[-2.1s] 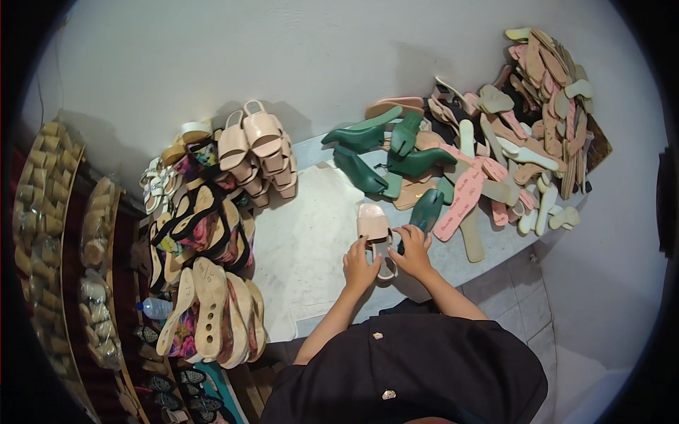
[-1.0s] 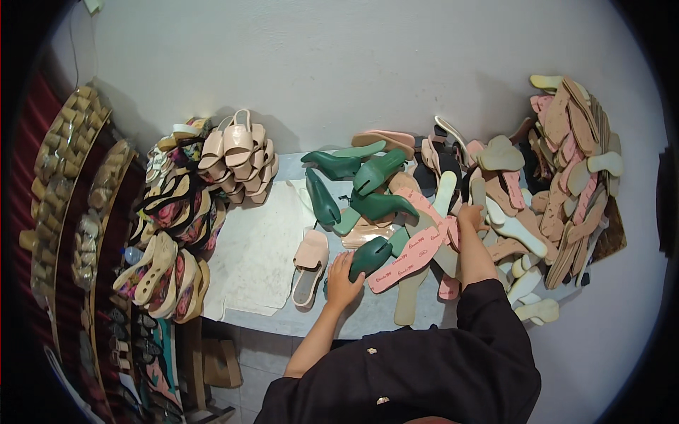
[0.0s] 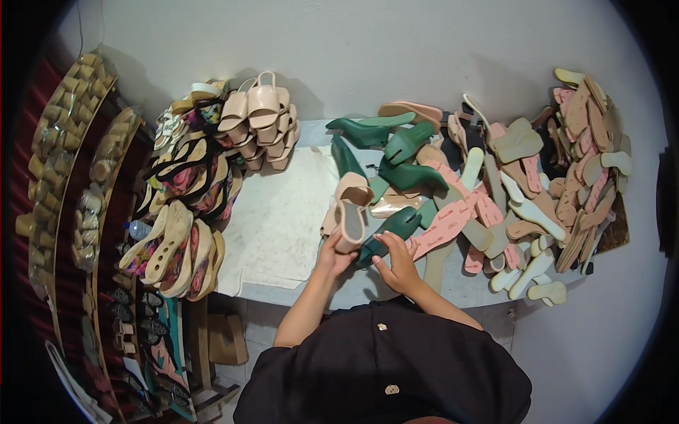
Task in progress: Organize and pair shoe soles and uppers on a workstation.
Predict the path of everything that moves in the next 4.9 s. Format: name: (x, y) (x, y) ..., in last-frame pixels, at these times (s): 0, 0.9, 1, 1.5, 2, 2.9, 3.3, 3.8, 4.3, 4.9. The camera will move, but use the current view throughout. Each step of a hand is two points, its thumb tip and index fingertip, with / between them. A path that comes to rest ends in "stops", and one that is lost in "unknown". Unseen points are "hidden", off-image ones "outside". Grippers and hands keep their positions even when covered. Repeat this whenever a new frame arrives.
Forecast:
beige block-heel sandal: (330, 222) (330, 222) (334, 233) (340, 236) (337, 237) (345, 239) (343, 237) (343, 234) (277, 218) (269, 240)
beige block-heel sandal: (351, 211) (311, 240) (312, 239) (305, 231) (306, 232) (312, 245) (311, 253) (305, 258) (277, 263) (280, 273)
left hand: (337, 232)/(349, 226) (301, 260)/(295, 251) (308, 263)/(299, 249) (310, 254)/(294, 235) (311, 251)/(302, 232) (346, 226)/(345, 212) (340, 226)/(335, 215) (332, 223)/(328, 210) (275, 232)/(268, 226) (254, 254)/(247, 255)
right hand: (381, 252)/(386, 236) (349, 245)/(354, 226) (347, 247)/(355, 220) (346, 242)/(352, 212) (339, 239)/(342, 214) (368, 238)/(375, 219) (371, 235)/(377, 218) (362, 247)/(367, 229) (313, 289)/(310, 263) (309, 282)/(299, 262)

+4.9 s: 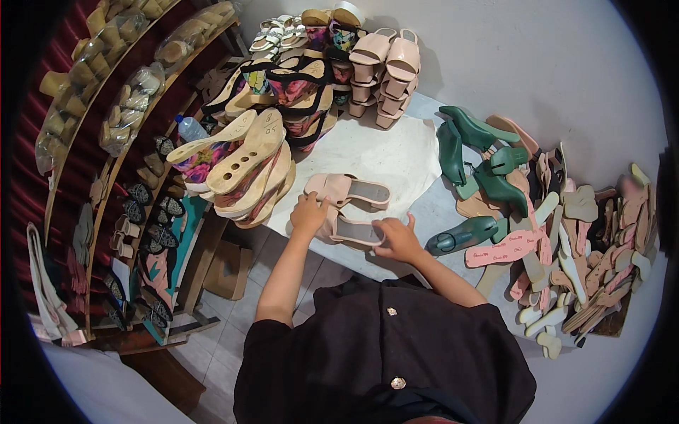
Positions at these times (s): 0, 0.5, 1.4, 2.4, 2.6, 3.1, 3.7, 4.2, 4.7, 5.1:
beige block-heel sandal: (348, 192) (354, 191) (371, 199) (353, 213) (359, 212) (386, 217) (444, 116) (416, 29) (414, 37) (414, 39)
beige block-heel sandal: (348, 230) (348, 222) hidden (387, 199) (391, 200) (416, 195) (441, 68) (386, 7) (377, 23) (379, 27)
left hand: (327, 200)/(315, 197) (337, 192)/(325, 173) (358, 209)/(346, 185) (359, 222)/(356, 210) (364, 208)/(363, 199) (399, 169)/(399, 163) (417, 83)/(419, 84) outside/(409, 4) (373, 46)/(365, 39) (373, 48)/(360, 40)
right hand: (377, 250)/(376, 227) (372, 235)/(380, 216) unknown

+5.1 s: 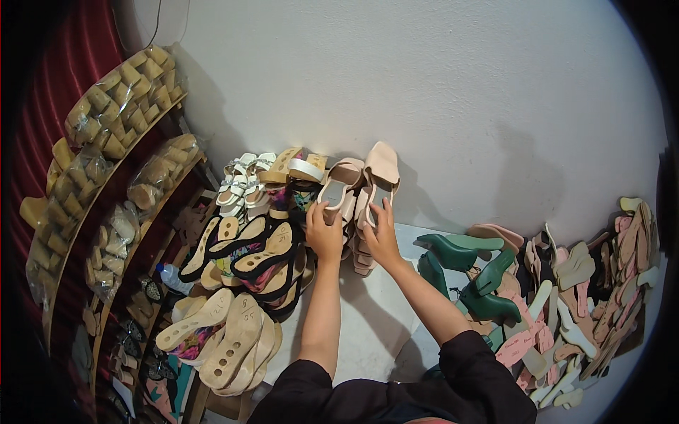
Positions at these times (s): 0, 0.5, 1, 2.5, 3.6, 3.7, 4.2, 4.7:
pale yellow insole: (541, 299) (541, 299) (541, 299) (541, 299) (541, 299) (541, 299) (541, 299) (542, 316)
grey-beige insole: hidden hidden hidden (553, 310) (553, 310) (553, 310) (554, 294) (551, 298)
left hand: (336, 205)/(322, 196) (338, 212)/(321, 203) (340, 219)/(324, 203) (424, 376)/(422, 361) (486, 359)/(489, 343) (507, 354)/(507, 336) (512, 353)/(510, 334) (525, 334)/(526, 322)
right hand: (366, 225)/(372, 207) (358, 225)/(362, 206) (359, 226)/(366, 205) (491, 388)/(499, 380) (524, 377)/(532, 368) (537, 366)/(543, 356) (540, 293)/(552, 276) (541, 315)/(546, 304)

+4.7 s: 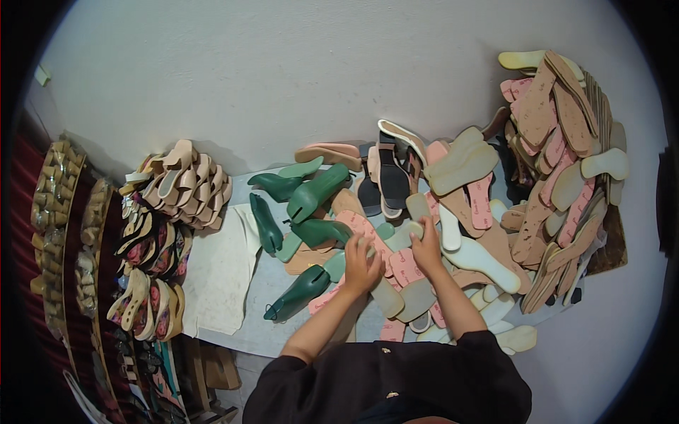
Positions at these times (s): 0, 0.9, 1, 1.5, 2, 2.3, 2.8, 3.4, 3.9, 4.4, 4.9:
beige block-heel sandal: (375, 166) (376, 170) (374, 170) (352, 220) (352, 249) (366, 267) (364, 275) (353, 263) (343, 277) (341, 289) (315, 296)
beige block-heel sandal: (394, 180) (396, 178) (395, 177) (356, 179) (369, 257) (388, 270) (409, 267) (415, 262) (376, 284) (382, 281) (343, 287)
left hand: (379, 261)/(372, 246) (408, 192)/(395, 183) (403, 190)/(389, 181) (359, 217)/(344, 210) (371, 310)/(352, 297) (373, 315)/(358, 301) (377, 308)/(370, 300) (354, 296)/(355, 290) (350, 302)/(343, 292) (337, 298)/(312, 274) (319, 310)/(318, 301)
right hand: (407, 233)/(412, 219) (418, 252)/(423, 233) (417, 252)/(422, 232) (404, 255)/(414, 231) (353, 302)/(382, 263) (377, 303)/(399, 271) (413, 300)/(430, 276) (424, 297)/(429, 280) (402, 304)/(406, 287) (418, 280)/(417, 268) (346, 275)/(345, 256)

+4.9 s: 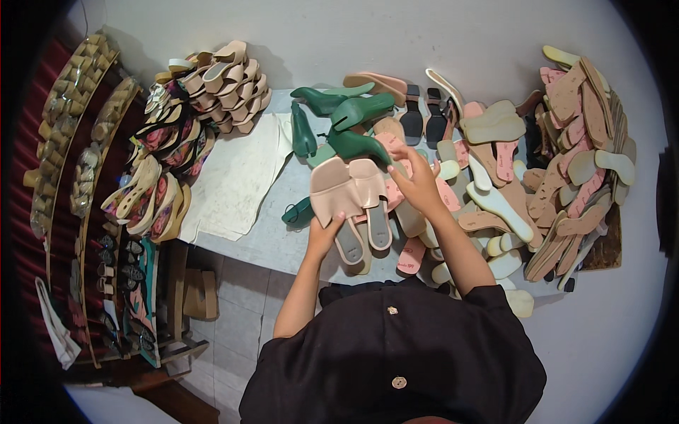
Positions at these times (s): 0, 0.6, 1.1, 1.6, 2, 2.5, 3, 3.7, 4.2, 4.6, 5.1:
beige block-heel sandal: (337, 209) (342, 201) (332, 193) (328, 188) (288, 174) (216, 167) (218, 167) (221, 160) (215, 160) (214, 160) (209, 162)
beige block-heel sandal: (370, 201) (369, 198) (366, 201) (367, 201) (340, 185) (248, 164) (249, 165) (245, 161) (236, 161) (234, 160) (229, 160)
left hand: (346, 216)/(344, 209) (349, 206)/(340, 201) (354, 227)/(338, 215) (347, 229)/(332, 213) (285, 219)/(271, 204) (220, 190)/(212, 181) (226, 191)/(207, 177) (225, 181)/(216, 172) (223, 182)/(214, 171) (220, 181)/(211, 169) (219, 188)/(210, 173)
right hand: (389, 175)/(392, 156) (367, 245)/(377, 209) (365, 250)/(378, 221) (366, 241)/(374, 216) (360, 230)/(365, 208) (250, 195)/(258, 179) (246, 206)/(251, 180) (239, 198)/(245, 176) (224, 192)/(231, 172) (222, 190)/(228, 171) (219, 183)/(225, 164)

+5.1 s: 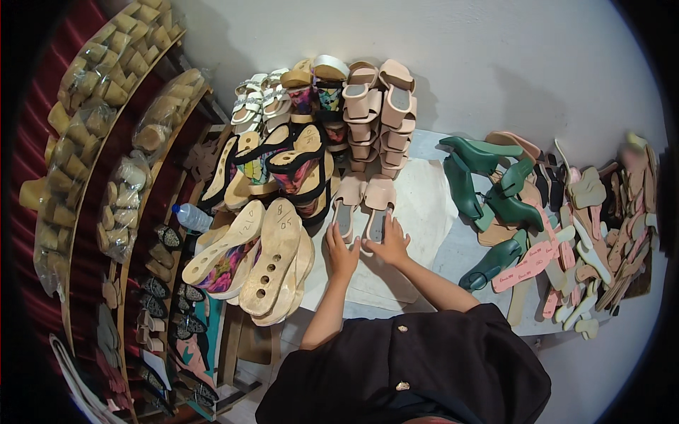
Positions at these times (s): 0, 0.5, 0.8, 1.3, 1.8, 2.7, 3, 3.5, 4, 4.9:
beige sandal with black sole: (543, 180) (543, 180) (543, 180) (543, 180) (543, 180) (542, 183) (549, 182) (556, 226) (554, 230) (574, 254)
beige sandal with black sole: (558, 185) (558, 185) (558, 185) (558, 185) (556, 175) (561, 181) (568, 179) (566, 194) (562, 198) (534, 224)
left hand: (362, 242)/(351, 223) (389, 252)/(385, 229) (436, 262)/(435, 241) (500, 260)/(499, 238) (494, 258)/(487, 236) (512, 244)/(510, 231) (513, 239)/(511, 227) (534, 200)/(534, 184) (551, 195)/(553, 173) (514, 254)/(499, 239)
right hand: (367, 238)/(375, 214) (447, 261)/(454, 247) (503, 274)/(517, 256) (545, 249)/(555, 235) (533, 182)/(543, 176) (534, 188)/(541, 185) (546, 188)/(551, 187) (547, 238)/(548, 227) (555, 248)/(559, 240) (577, 254)/(583, 244)

